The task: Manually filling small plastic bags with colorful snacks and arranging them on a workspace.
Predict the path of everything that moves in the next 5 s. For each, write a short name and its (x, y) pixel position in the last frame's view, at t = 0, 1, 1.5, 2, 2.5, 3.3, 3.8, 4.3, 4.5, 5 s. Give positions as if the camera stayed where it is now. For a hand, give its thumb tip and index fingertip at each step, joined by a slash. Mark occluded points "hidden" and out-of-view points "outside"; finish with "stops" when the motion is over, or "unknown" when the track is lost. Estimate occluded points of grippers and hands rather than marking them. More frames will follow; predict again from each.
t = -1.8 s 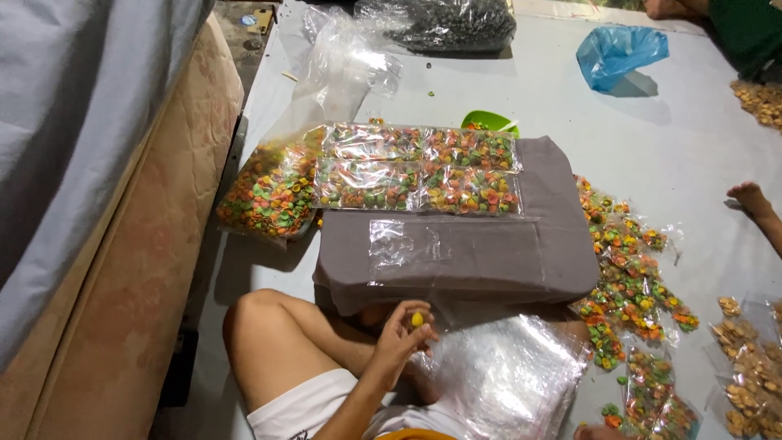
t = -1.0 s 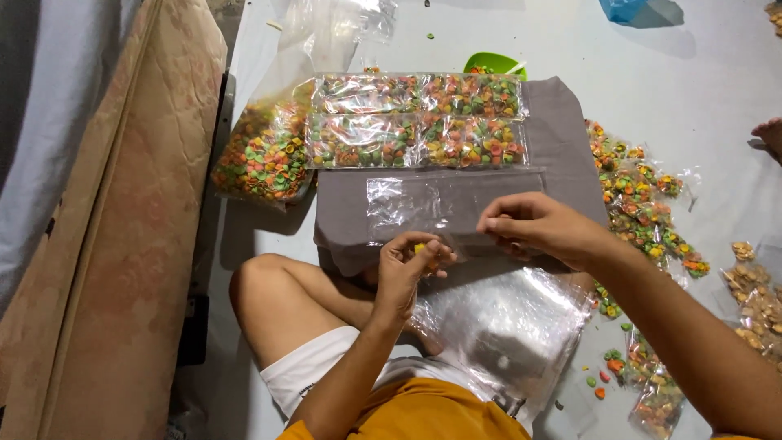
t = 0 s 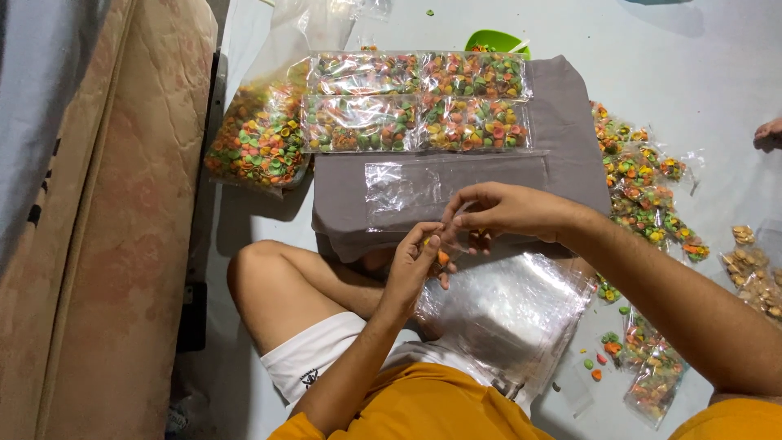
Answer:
small clear packet of colorful snacks: (441, 248) (440, 255) (440, 257) (436, 263) (412, 267) (395, 264) (404, 263) (402, 263) (399, 266) (409, 281)
green snack piece: hidden hidden hidden hidden hidden hidden (403, 253) (427, 266) (430, 277) (440, 258)
left hand: (434, 236)/(444, 228) (454, 263)/(448, 235) (443, 249)/(449, 246) (416, 256)/(436, 249) (394, 251)/(409, 257) (376, 252)/(392, 257) (390, 257)/(405, 256) (403, 249)/(411, 246) (408, 253)/(414, 249) (398, 253)/(409, 258)
right hand: (458, 223)/(446, 226) (463, 251)/(458, 252) (484, 217)/(471, 218) (447, 252)/(438, 241) (469, 229)/(466, 231) (424, 266)/(420, 260) (405, 260)/(403, 260) (430, 251)/(416, 243) (422, 260)/(408, 254) (424, 288)/(423, 291)

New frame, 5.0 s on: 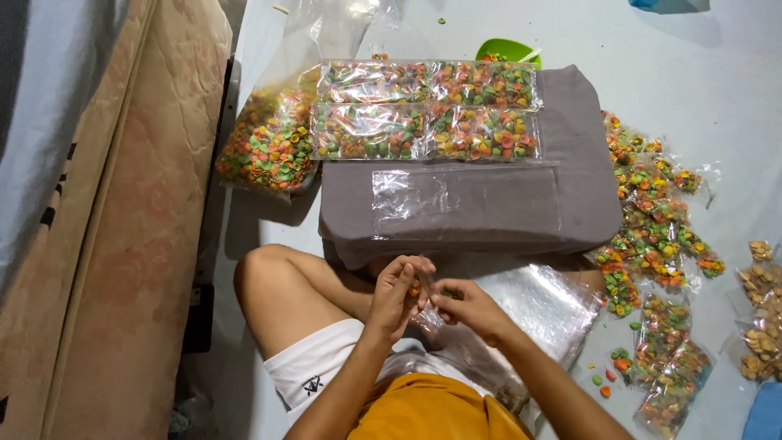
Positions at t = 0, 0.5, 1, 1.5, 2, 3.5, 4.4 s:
small clear packet of colorful snacks: (419, 291) (426, 276) (426, 267) (433, 262) (434, 263) (423, 293) (426, 290)
green snack piece: (451, 269) (465, 245) (445, 251) (434, 260) (434, 258) hidden hidden
left hand: (408, 263)/(420, 268) (419, 265)/(427, 256) (419, 266)/(428, 246) (419, 247)/(429, 230) (421, 245)/(422, 233) (439, 295)/(433, 289) (426, 281)/(428, 283)
right hand: (434, 298)/(433, 300) (461, 258)/(443, 249) (442, 267)/(430, 255) (477, 229)/(470, 231) (447, 263)/(444, 260) (441, 291)/(436, 292) (441, 286)/(436, 290)

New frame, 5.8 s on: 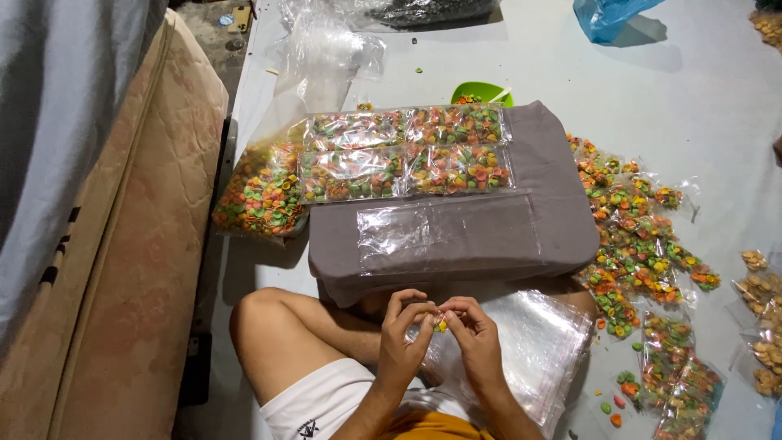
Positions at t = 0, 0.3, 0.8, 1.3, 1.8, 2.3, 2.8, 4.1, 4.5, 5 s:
small clear packet of colorful snacks: (439, 323) (437, 327) (437, 324) (446, 320) (460, 322) (476, 321) (492, 320) (508, 328) (517, 327) (529, 291)
long clear plastic bag: (447, 235) (447, 235) (447, 235) (447, 235) (447, 235) (447, 235) (447, 235) (447, 235) (447, 235) (429, 235)
left hand: (432, 320)/(437, 312) (444, 336)/(437, 310) (443, 336)/(444, 324) (452, 336)/(450, 307) (455, 319)/(460, 315) (472, 316)/(474, 308) (479, 309)/(476, 294) (402, 166)/(414, 155) (484, 244)/(473, 237) (485, 247)/(472, 248)
right hand: (446, 317)/(439, 314) (444, 318)/(438, 314) (448, 332)/(440, 316) (457, 329)/(453, 313) (464, 327)/(459, 316) (478, 324)/(478, 315) (497, 319)/(498, 304) (515, 326)/(516, 313) (523, 322)/(524, 312) (539, 289)/(538, 278)

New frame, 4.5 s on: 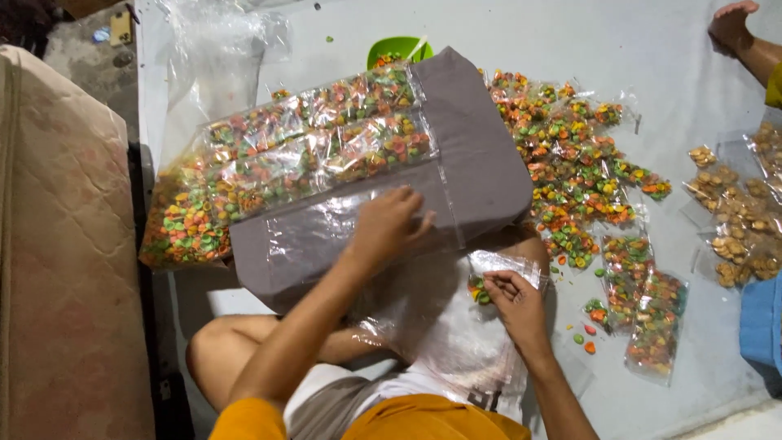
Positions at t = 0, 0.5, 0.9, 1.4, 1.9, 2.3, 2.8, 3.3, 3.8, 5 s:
small clear packet of colorful snacks: (480, 290) (478, 255) (426, 185) (443, 192) (426, 219) (397, 237) (356, 261) (342, 259) (335, 253) (315, 264)
long clear plastic bag: (357, 225) (353, 229) (346, 233) (344, 233) (330, 241) (353, 244) (300, 281) (324, 307) (339, 319) (335, 330)
left hand: (427, 215)/(416, 210) (431, 217)/(418, 220) (424, 220)/(415, 221) (423, 224)/(420, 220) (406, 221)/(404, 222) (431, 238)/(430, 234) (434, 279)/(433, 280) (303, 272)/(274, 253) (347, 270)/(321, 243) (306, 266)/(324, 267)
right hand: (484, 283)/(485, 272) (487, 251)/(486, 238) (433, 177)/(435, 166) (451, 183)/(454, 171) (432, 216)/(435, 202) (416, 237)/(407, 215) (363, 254)/(363, 251) (365, 261)/(351, 245) (356, 272)/(344, 247) (345, 288)/(328, 260)

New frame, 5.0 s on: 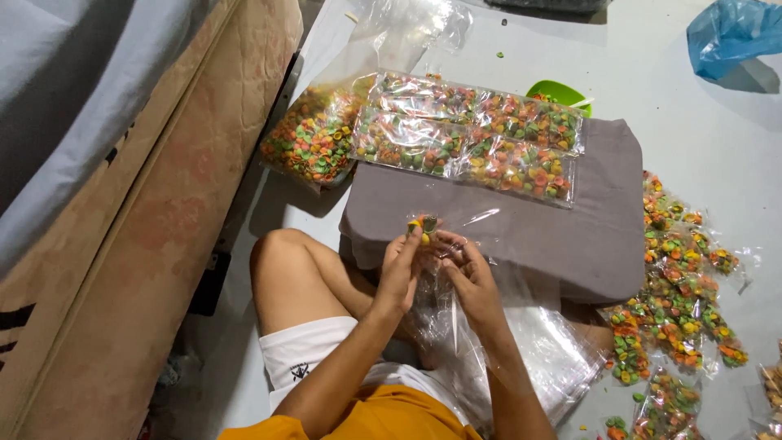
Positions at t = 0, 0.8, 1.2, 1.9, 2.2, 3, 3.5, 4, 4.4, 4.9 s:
small clear packet of colorful snacks: (423, 229) (405, 231) (410, 231) (401, 235) (391, 227) (370, 192) hidden hidden hidden (400, 191)
long clear plastic bag: (470, 293) (458, 281) (460, 281) (452, 277) (447, 268) (443, 221) (457, 229) (466, 221) (467, 212) (467, 212)
left hand: (417, 226)/(427, 235) (421, 237)/(403, 217) (427, 247)/(414, 224) (431, 249)/(423, 230) (417, 237)/(396, 198) (384, 192)/(361, 159) (398, 204)/(393, 200) (417, 238)/(413, 200) (417, 234)/(401, 191) (408, 239)/(396, 202)
right hand: (442, 264)/(440, 232) (441, 273)/(438, 242) (442, 270)/(439, 238) (440, 279)/(435, 242) (438, 274)/(430, 237) (508, 238)/(532, 202) (533, 208)/(554, 156) (554, 230)/(561, 202) (616, 305)/(617, 288) (635, 264)/(643, 257)

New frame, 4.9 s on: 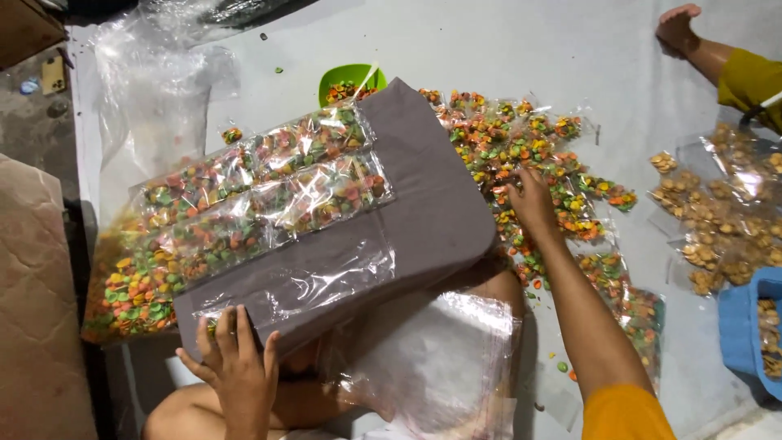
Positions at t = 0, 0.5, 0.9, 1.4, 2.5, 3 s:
small clear packet of colorful snacks: hidden hidden hidden hidden (528, 228) (382, 345)
left hand: (278, 337)/(240, 311) (274, 332)/(237, 308) (274, 331)/(236, 308) (273, 331)/(236, 308) (298, 345)/(283, 327) (378, 362)/(368, 326)
right hand: (508, 188)/(511, 176) (483, 166)/(481, 148) (476, 151)/(494, 142) (480, 158)/(490, 158) (525, 236)/(525, 202) (380, 369)/(369, 309)

